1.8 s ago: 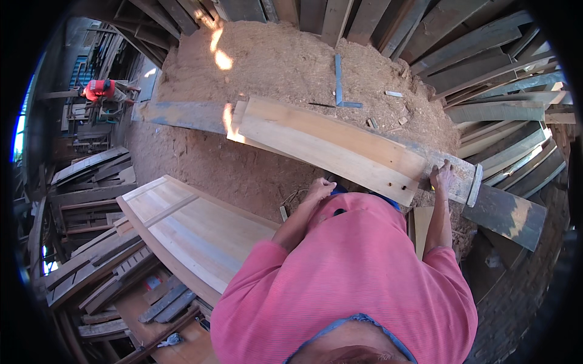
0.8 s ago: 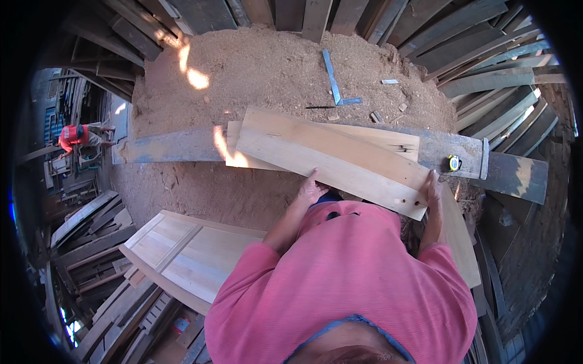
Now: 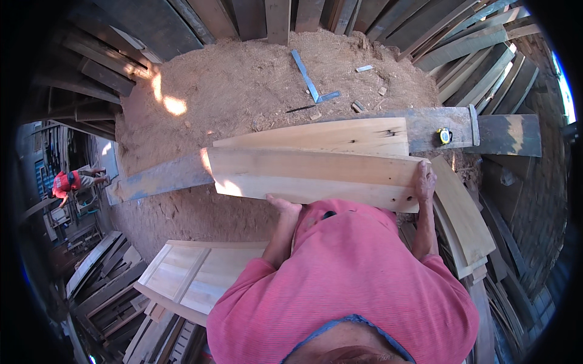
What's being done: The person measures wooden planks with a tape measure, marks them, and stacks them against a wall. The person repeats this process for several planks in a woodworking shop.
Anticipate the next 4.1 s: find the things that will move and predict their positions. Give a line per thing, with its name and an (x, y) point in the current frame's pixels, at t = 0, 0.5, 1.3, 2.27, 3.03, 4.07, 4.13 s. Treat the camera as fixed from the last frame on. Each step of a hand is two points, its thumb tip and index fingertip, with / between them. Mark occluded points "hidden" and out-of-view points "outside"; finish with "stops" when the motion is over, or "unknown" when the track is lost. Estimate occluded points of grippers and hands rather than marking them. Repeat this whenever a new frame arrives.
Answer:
pale wooden plank with dark knots at one end: (317, 176) (309, 183) (297, 178) (268, 177) (300, 160) (281, 164) (281, 162)
left hand: (266, 191)/(278, 178) (268, 203)/(279, 192) (255, 191)/(264, 183) (251, 195)/(264, 187) (299, 177)/(310, 185) (258, 166)/(261, 165) (257, 162)/(260, 161)
right hand: (422, 162)/(419, 165) (410, 154)/(408, 163) (387, 158)/(388, 164) (343, 149)/(345, 153) (400, 148)/(405, 143) (375, 153)/(386, 132) (357, 158)/(362, 133)

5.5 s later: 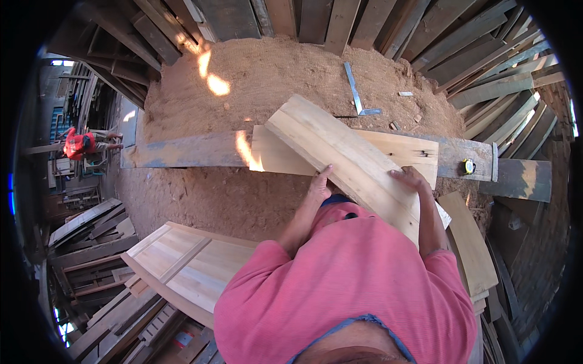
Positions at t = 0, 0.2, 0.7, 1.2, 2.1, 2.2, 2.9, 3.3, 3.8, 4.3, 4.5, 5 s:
pale wooden plank with dark knots at one end: (355, 166) (355, 167) (357, 167) (359, 167) (475, 249) (482, 265) (453, 338) (451, 325) (424, 312) (421, 320) (418, 320) (409, 317)
left hand: (333, 165)/(333, 160) (332, 166)/(333, 161) (325, 164)/(325, 159) (321, 157)/(321, 154) (455, 169)/(461, 171) (469, 183)/(475, 184) (456, 267)/(450, 278) (438, 285)/(428, 287) (433, 208)/(430, 211) (432, 226)/(426, 220) (427, 217)/(421, 211) (427, 218)/(420, 212)
right hand: (390, 172)/(401, 170) (393, 172)/(402, 171) (443, 207)/(441, 210) (428, 210)/(423, 217) (465, 322)/(469, 314) (467, 334)/(472, 326) outside (444, 331)/(449, 331) (422, 319)/(426, 322) (419, 331)/(421, 339) (414, 334)/(415, 342) (401, 339)/(401, 344)

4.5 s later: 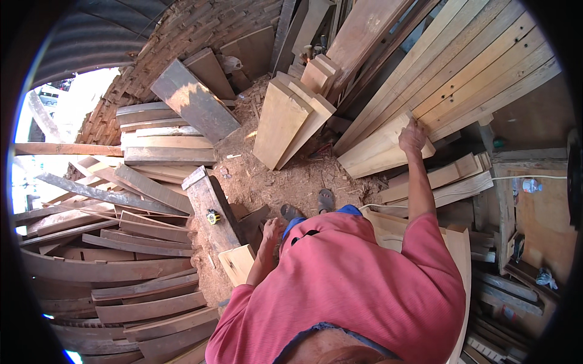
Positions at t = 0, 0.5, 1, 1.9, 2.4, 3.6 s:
pale wooden plank with dark knots at one end: (383, 147) (387, 157) (378, 165) (350, 139) (360, 132) (353, 144)
left hand: (277, 216)/(278, 218) (279, 215)/(280, 217) (283, 215)/(284, 218) (278, 229)/(281, 230) (272, 223)/(275, 224) (286, 262)/(291, 261)
right hand: (404, 130)/(414, 118) (419, 141)/(426, 133) (408, 166)/(416, 154) (359, 123)/(362, 112) (385, 114)/(394, 102) (307, 198)/(309, 193)

